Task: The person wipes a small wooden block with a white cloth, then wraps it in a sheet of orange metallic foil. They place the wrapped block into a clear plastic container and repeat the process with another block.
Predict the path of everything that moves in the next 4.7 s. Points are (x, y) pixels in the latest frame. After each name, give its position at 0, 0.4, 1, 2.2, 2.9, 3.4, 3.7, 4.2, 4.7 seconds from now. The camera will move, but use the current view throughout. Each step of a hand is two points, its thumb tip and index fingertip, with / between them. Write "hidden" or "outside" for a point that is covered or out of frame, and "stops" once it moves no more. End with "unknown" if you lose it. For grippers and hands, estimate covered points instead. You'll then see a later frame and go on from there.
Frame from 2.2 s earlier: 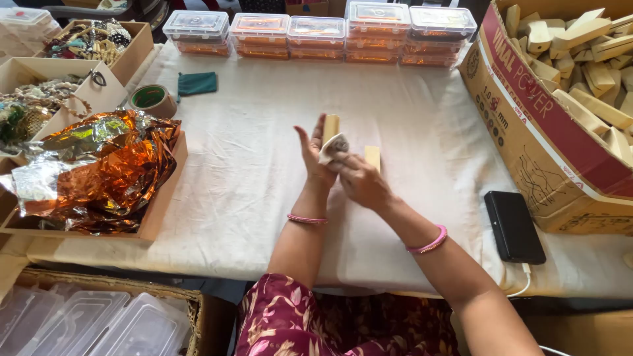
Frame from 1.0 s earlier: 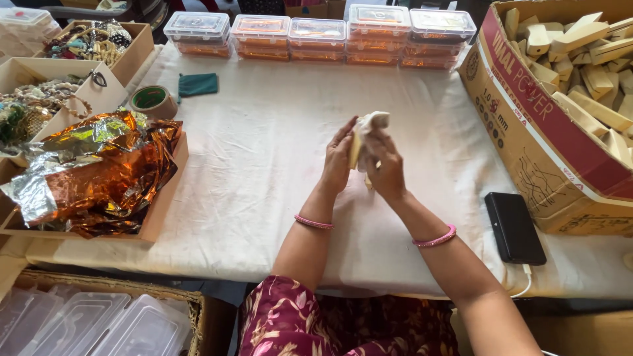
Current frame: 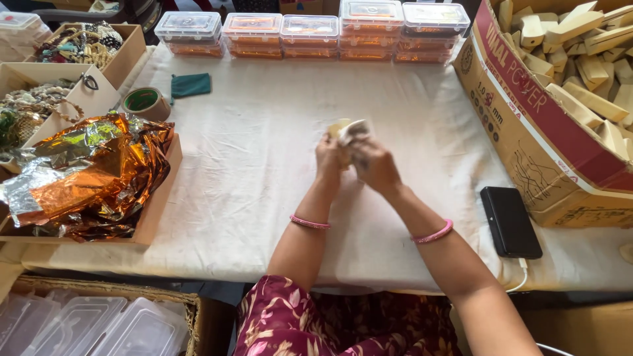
white cloth: (354, 133) (356, 128) (361, 123) (370, 122) (374, 126) (353, 123) (327, 150) (362, 129) (369, 128)
small wooden block: (334, 133) (341, 143) (346, 147) (358, 140) (362, 138) (343, 154) (318, 130) (335, 140) (352, 150)
small wooden block: (344, 125) (341, 140) hidden hidden hidden hidden hidden hidden hidden
left hand: (337, 132)/(342, 129) (328, 129)/(337, 117) (340, 133)/(343, 117) (364, 146)/(358, 117) (367, 143)/(359, 115) (337, 133)/(347, 122) (305, 127)/(318, 115) (359, 154)/(343, 112) (363, 163)/(339, 115)
right hand: (356, 151)/(351, 138) (358, 151)/(351, 142) (362, 144)/(357, 133) (379, 142)/(370, 133) (379, 138)/(372, 126) (356, 152)/(345, 145) (341, 169)/(330, 163) (367, 145)/(361, 140) (368, 147)/(361, 141)

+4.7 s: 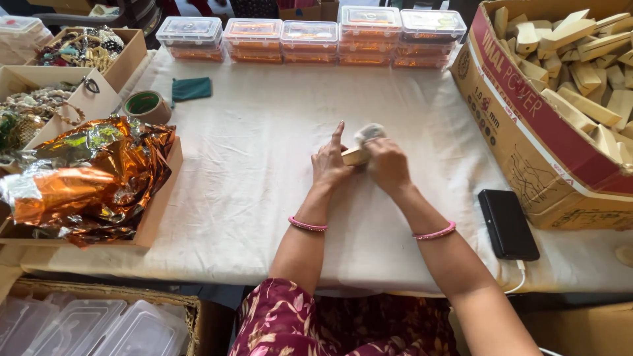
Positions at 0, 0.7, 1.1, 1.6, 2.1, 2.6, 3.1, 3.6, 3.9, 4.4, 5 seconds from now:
white cloth: (370, 134) (359, 128) (379, 120) (370, 124) (367, 123) (348, 144) (343, 133) (360, 142) (361, 127) (370, 126) (354, 136)
small wooden block: (353, 155) (346, 155) (363, 148) (362, 142) (352, 144) (335, 135) (338, 139) (341, 142) (349, 167) (360, 165) (347, 148)
left hand: (364, 168)/(341, 121) (339, 137)/(350, 127) (362, 141)/(364, 126) (360, 145)/(360, 130) (358, 144)/(360, 136) (330, 131)/(327, 118) (336, 133)/(346, 125) (328, 132)/(338, 124) (348, 150)/(360, 146) (362, 147)/(366, 143) (363, 152)/(334, 127)
right hand: (369, 153)/(363, 147) (364, 155)/(355, 146) (379, 142)/(375, 125) (381, 143)/(370, 129) (375, 145)/(367, 131) (350, 159)/(346, 147) (355, 157)/(345, 143) (372, 152)/(371, 143) (363, 153)/(358, 138) (375, 137)/(380, 124) (368, 147)/(366, 143)

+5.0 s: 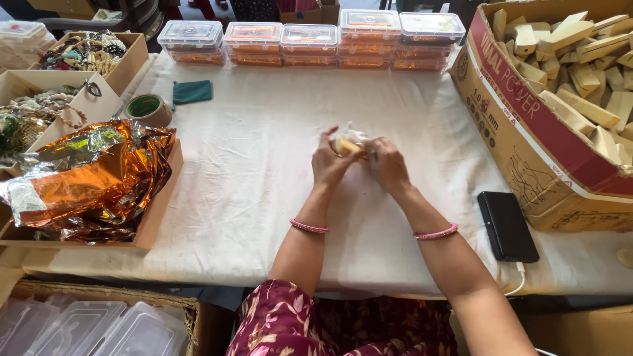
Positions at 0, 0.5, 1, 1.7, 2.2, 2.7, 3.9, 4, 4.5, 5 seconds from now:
white cloth: (355, 136) (373, 106) (368, 117) (376, 123) (383, 111) (351, 127) (342, 140) (360, 120) (369, 134) (337, 140)
small wooden block: (348, 148) (353, 149) (359, 154) (360, 166) (357, 169) hidden (331, 123) (344, 167) (358, 157) (328, 132)
left hand: (364, 152)/(334, 127) (344, 138)/(355, 127) (357, 142)/(366, 134) (360, 146)/(366, 134) (354, 147)/(366, 141) (333, 138)/(347, 136) (322, 131)/(340, 125) (338, 140)/(353, 133) (361, 167)/(346, 128) (315, 129)/(332, 123)
right hand: (369, 147)/(367, 143) (359, 150)/(365, 121) (373, 140)/(372, 123) (371, 138)/(379, 122) (356, 149)/(365, 121) (338, 166)/(339, 139) (336, 169)/(328, 158) (347, 155)/(341, 135) (366, 149)/(369, 144) (341, 172)/(333, 164)

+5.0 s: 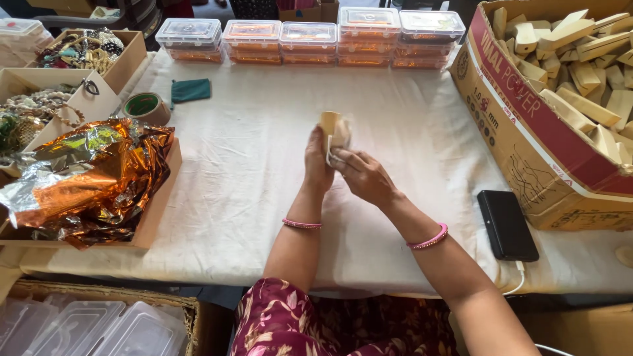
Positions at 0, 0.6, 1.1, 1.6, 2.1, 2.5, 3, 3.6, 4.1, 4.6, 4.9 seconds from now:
white cloth: (338, 138) (355, 121) (341, 128) (348, 128) (333, 149) (348, 127) (401, 133) (370, 155) (380, 160) (367, 138) (350, 152)
small wooden block: (328, 131) (328, 129) (327, 127) (338, 159) (322, 129) (330, 137) (341, 147) (348, 157) (345, 152) (344, 150) (327, 138)
small wooden block: hidden hidden hidden hidden (379, 165) (379, 165) (379, 165) (367, 151) (366, 156) (355, 149) (347, 131)
left hand: (315, 128)/(333, 121) (335, 133)/(347, 125) (322, 133)/(339, 127) (328, 139)/(339, 137) (315, 136)/(319, 123) (329, 138)/(344, 128) (327, 131)/(349, 129) (352, 151)/(355, 149) (348, 145)/(350, 141) (335, 137)/(355, 139) (319, 133)/(338, 124)
right hand: (341, 171)/(334, 162) (332, 177)/(334, 141) (339, 164)/(334, 143) (358, 149)/(354, 133) (332, 184)/(325, 167) (339, 167)/(335, 149) (392, 127)/(395, 124) (365, 166)/(372, 152) (381, 148)/(378, 140) (352, 153)/(362, 127) (347, 168)/(336, 151)

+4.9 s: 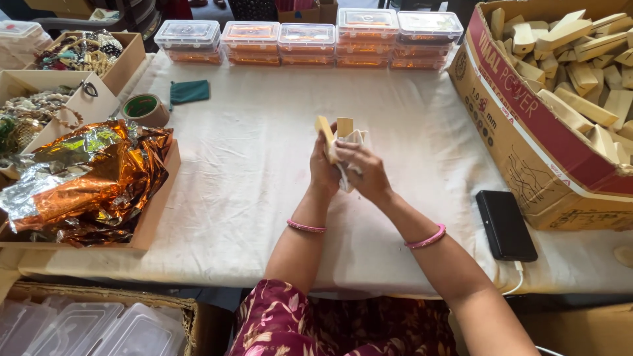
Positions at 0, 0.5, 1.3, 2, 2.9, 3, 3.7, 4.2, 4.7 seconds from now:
white cloth: (349, 150) (358, 131) (356, 120) (381, 119) (390, 111) (376, 114) (337, 129) (342, 127) (346, 126)
small wooden block: (326, 136) (331, 143) (338, 152) (351, 168) (357, 168) (353, 162) (322, 126) hidden hidden
left hand: (318, 132)/(337, 122) (338, 138)/(355, 130) (332, 133)/(344, 119) (349, 141)/(357, 123) (354, 144)/(362, 129) (347, 146)/(355, 132) (315, 130)/(342, 124) (327, 140)/(348, 128) (324, 139)/(345, 128)
right hand: (346, 166)/(335, 149) (349, 159)/(344, 134) (334, 175)/(336, 135) (353, 145)/(373, 113) (355, 149)/(365, 117) (348, 150)/(362, 118) (320, 187)/(318, 145) (325, 185)/(322, 145) (325, 182)/(323, 144)

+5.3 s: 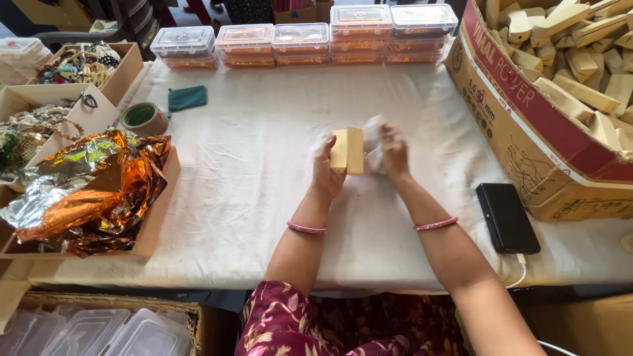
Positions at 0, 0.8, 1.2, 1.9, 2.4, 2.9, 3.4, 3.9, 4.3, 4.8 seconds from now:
white cloth: (374, 141) (351, 150) (352, 139) (376, 129) (367, 132) (333, 145) (336, 144) (380, 130) (368, 148) (375, 149)
small wooden block: (339, 150) (335, 148) (350, 148) (378, 148) (366, 153) (332, 128) (321, 130) (362, 154) (357, 163) (357, 158)
small wooden block: (355, 150) (345, 134) hidden hidden hidden hidden hidden hidden hidden hidden
left hand: (332, 138)/(340, 131) (324, 137)/(325, 118) (345, 144)/(351, 132) (379, 156)/(377, 134) (369, 154)/(369, 140) (321, 143)/(330, 128) (313, 140)/(316, 126) (371, 165)/(348, 128) (363, 172)/(346, 128) (364, 170)/(337, 124)
right hand: (385, 128)/(381, 128) (346, 160)/(353, 144) (343, 160)/(340, 131) (388, 121)/(377, 127) (377, 127)/(368, 134) (323, 170)/(323, 143) (341, 157)/(344, 135) (376, 140)/(383, 132) (373, 147)/(375, 136) (377, 144)/(382, 134)

